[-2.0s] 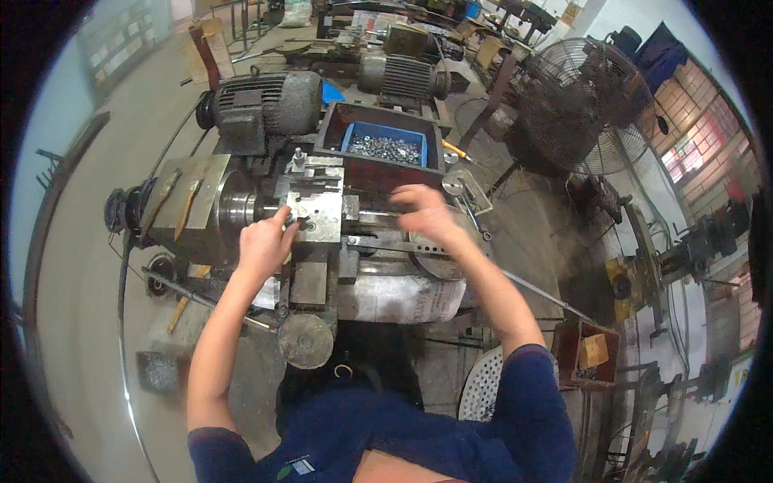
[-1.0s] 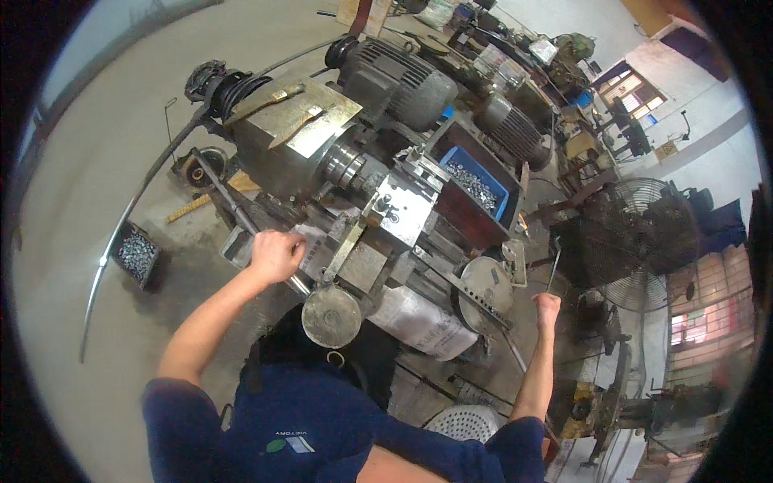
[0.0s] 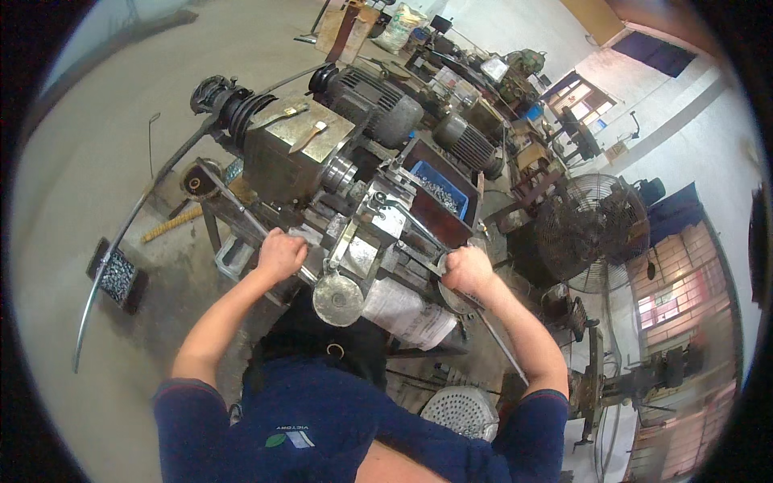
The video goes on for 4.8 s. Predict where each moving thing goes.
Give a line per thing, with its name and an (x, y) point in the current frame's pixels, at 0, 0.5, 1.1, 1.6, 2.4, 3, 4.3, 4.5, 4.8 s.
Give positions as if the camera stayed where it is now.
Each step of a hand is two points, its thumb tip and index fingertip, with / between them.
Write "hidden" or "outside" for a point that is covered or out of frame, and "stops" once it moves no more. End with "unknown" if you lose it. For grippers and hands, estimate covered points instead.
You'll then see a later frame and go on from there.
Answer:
long steel wrench: (414, 223) (410, 229) (415, 221) (412, 218) (395, 188) hidden (412, 218) (410, 211) (444, 245)
right hand: (449, 278)/(456, 272) (439, 285)/(445, 281) (446, 258)/(452, 255) (444, 254)/(449, 249) (428, 183)/(431, 178) (443, 177)/(447, 173) (448, 252)/(445, 243) (447, 235)/(447, 231) (467, 232)/(464, 224)

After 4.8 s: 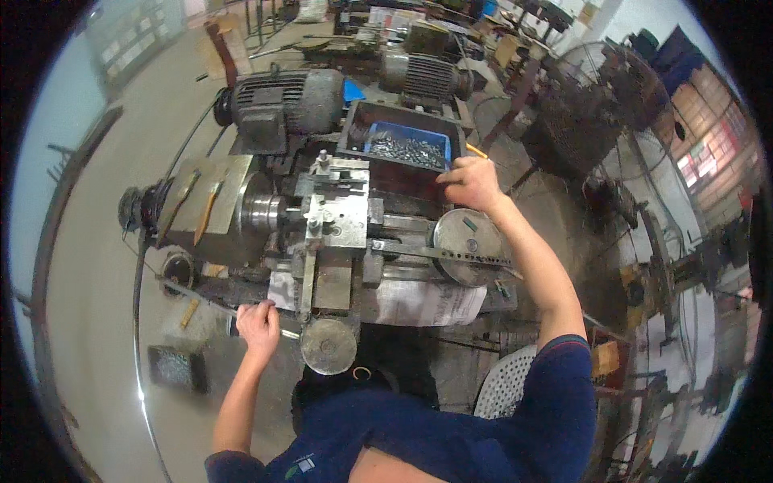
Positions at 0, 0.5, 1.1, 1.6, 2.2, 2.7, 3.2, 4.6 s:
long steel wrench: (436, 208) (503, 221) stops
steel lever with large disc hub: (515, 306) (515, 306) (539, 289) (481, 345) (438, 411) (445, 410) (471, 399) (553, 306)
shiny steel lathe slide block: (338, 214) (338, 214) (338, 214) (339, 239) hidden hidden hidden (360, 203)
left hand: (270, 307)/(271, 306) (269, 311)/(270, 308) (272, 308)/(271, 307) (223, 287)/(221, 283) (217, 316)/(215, 302) (235, 341)/(233, 327) (238, 347)/(238, 336) (316, 233)/(318, 210)
right hand: (451, 189)/(444, 180) (508, 231)/(517, 227) (551, 301)/(555, 287) (532, 353)/(536, 345) (509, 361)/(514, 351) (506, 359)/(512, 348) (496, 365)/(503, 355) (496, 235)/(484, 219)

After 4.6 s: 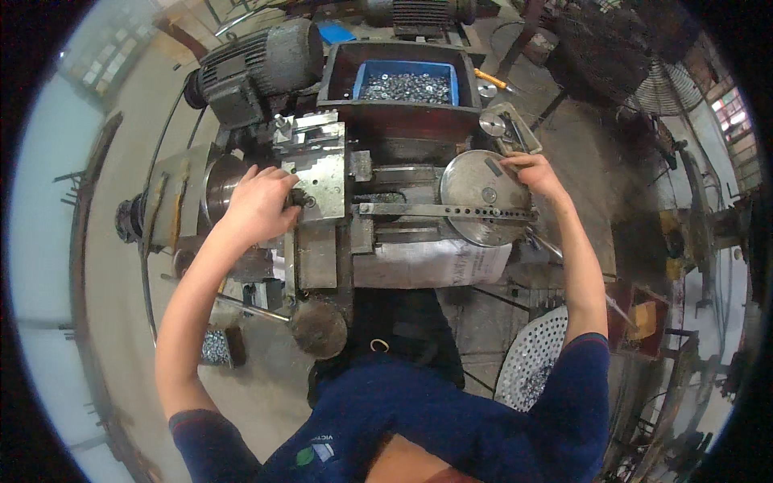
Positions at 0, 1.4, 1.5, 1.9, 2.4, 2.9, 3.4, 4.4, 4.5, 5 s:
small flat gray metal shim: (493, 167) (317, 192) (319, 191) hidden hidden hidden hidden hidden hidden hidden
left hand: (292, 209)/(291, 182) (291, 205)/(292, 198) (291, 204)/(293, 196) (287, 204)/(289, 198) (288, 204)/(287, 197) (289, 211)/(290, 201) (289, 210)/(291, 200) (283, 205)/(273, 202) (285, 200)/(273, 202) (282, 206)/(266, 203)
right hand: (518, 180)/(502, 161) (345, 224)/(340, 209) (348, 224)/(340, 208) (339, 225)/(333, 207) (341, 223)/(330, 202) (331, 228)/(323, 203) (336, 236)/(325, 204) (337, 231)/(322, 197) stops

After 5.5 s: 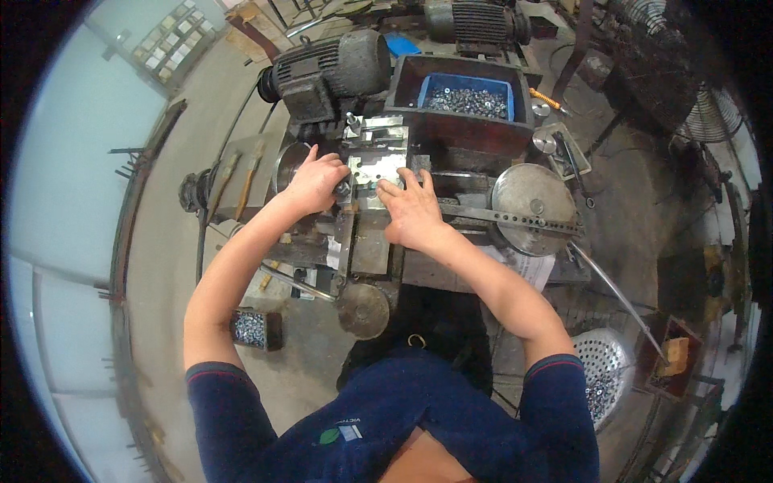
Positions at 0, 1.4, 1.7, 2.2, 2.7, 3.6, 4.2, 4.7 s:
small steel tool clamp with bolt: (343, 187) (347, 190) (347, 189) (358, 184) (364, 185) (367, 182) hidden hidden
left hand: (326, 193)/(344, 174) (333, 190)/(352, 176) (334, 190)/(350, 178) (342, 188)/(353, 177) (347, 187)/(356, 177) (344, 185)/(351, 178) (358, 174)/(360, 168) (360, 171)/(365, 164)
right hand: (397, 226)/(384, 190) (388, 232)/(379, 190) (387, 235)/(377, 191) (393, 233)/(380, 188) (395, 227)/(381, 187) (401, 229)/(383, 187) (411, 222)/(390, 182) (412, 221)/(391, 181)

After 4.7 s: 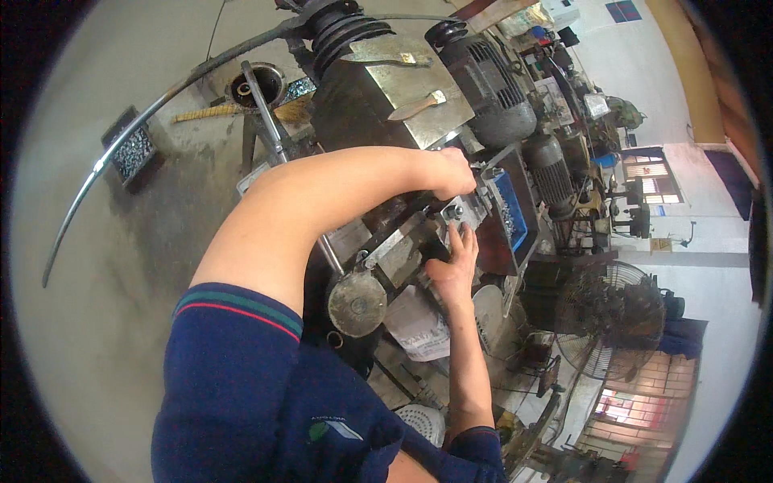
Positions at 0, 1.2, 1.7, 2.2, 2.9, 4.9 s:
right hand: (434, 261)/(452, 223) (432, 260)/(451, 222) (431, 260)/(450, 221) (433, 261)/(452, 222) (430, 259)/(446, 220) (443, 247)/(452, 217)

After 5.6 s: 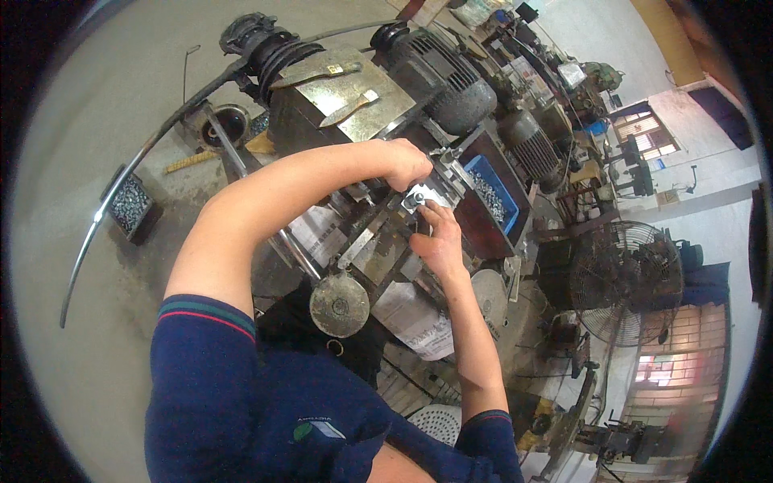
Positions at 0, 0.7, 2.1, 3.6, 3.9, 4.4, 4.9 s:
steel lever with small round hub: (286, 239) (286, 239) (250, 202) (263, 188) stops
steel lever with large disc hub: hidden hidden (444, 389) (456, 406) (456, 406) (456, 406) hidden
shiny steel lathe slide block: (426, 197) (426, 197) (408, 209) (430, 196) stops
small steel tool clamp with bolt: hidden (405, 202) (380, 204) (389, 203) (388, 204) (385, 200) (374, 194)
left hand: (399, 183)/(405, 183) (396, 211)/(411, 200) (251, 170)/(246, 161) (407, 214)/(396, 201) (407, 214)/(395, 202) (410, 214)/(394, 199) (402, 201)/(407, 189)
right hand: (419, 237)/(422, 208) (458, 273)/(461, 242) (418, 423)/(421, 419) (410, 239)/(418, 208) stops

